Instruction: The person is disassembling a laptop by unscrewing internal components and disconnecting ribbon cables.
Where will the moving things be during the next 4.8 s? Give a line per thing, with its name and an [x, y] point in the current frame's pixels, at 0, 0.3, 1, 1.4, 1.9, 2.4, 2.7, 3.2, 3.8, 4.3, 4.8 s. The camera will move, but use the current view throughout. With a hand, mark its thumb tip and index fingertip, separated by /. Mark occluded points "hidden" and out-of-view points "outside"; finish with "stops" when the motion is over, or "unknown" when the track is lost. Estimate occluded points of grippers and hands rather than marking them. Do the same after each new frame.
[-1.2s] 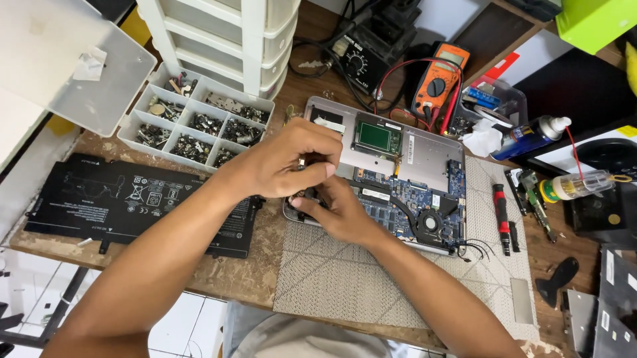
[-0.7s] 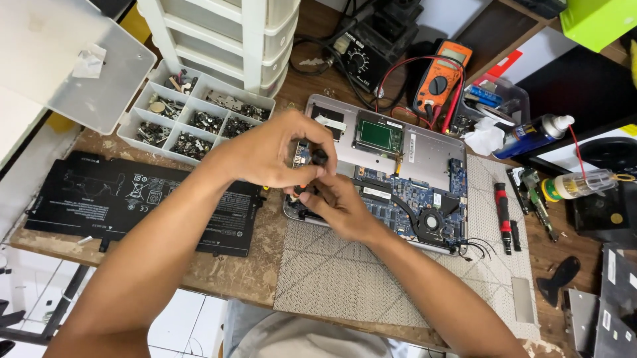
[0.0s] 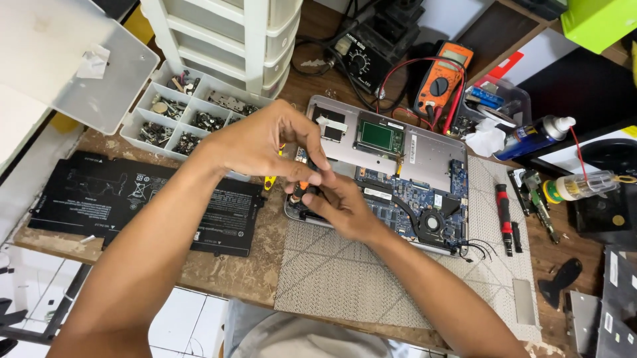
orange and black precision screwdriver: [310, 178] [312, 180] [311, 177] [308, 179] [310, 184] [309, 181] [309, 186] [304, 185] [331, 157] [355, 152] [359, 154]
left hand: [318, 186]/[327, 174] [329, 194]/[324, 167] [322, 180]/[324, 165] [321, 183]/[322, 167] [317, 178]/[328, 169] [314, 178]/[321, 168] [323, 195]/[326, 174] [317, 190]/[318, 171] [328, 152]/[324, 145] [312, 205]/[307, 194] [314, 194]/[309, 192]
right hand: [301, 197]/[289, 184] [299, 198]/[292, 187] [300, 196]/[294, 188] [301, 197]/[296, 176] [299, 199]/[294, 181] [306, 191]/[291, 179] [299, 201]/[299, 188] [295, 200]/[287, 187] [319, 179]/[321, 172] [344, 165]/[346, 160] [346, 163]/[350, 158]

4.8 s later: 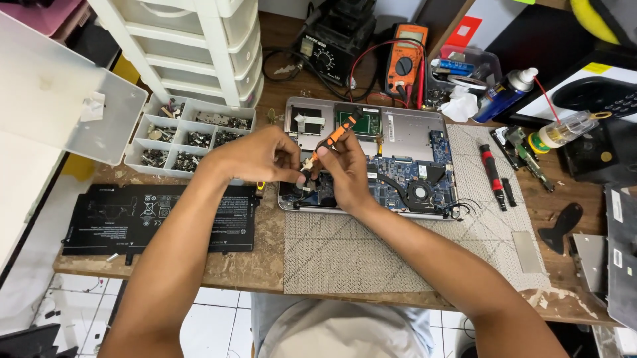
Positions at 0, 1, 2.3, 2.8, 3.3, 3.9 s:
orange and black precision screwdriver: [333, 138] [333, 137] [332, 137] [333, 133] [336, 141] [346, 149]
left hand: [300, 182]/[295, 180] [306, 167]/[300, 172] [310, 168]/[304, 168] [316, 168]/[306, 170] [318, 172]/[308, 165] [316, 157]/[316, 160]

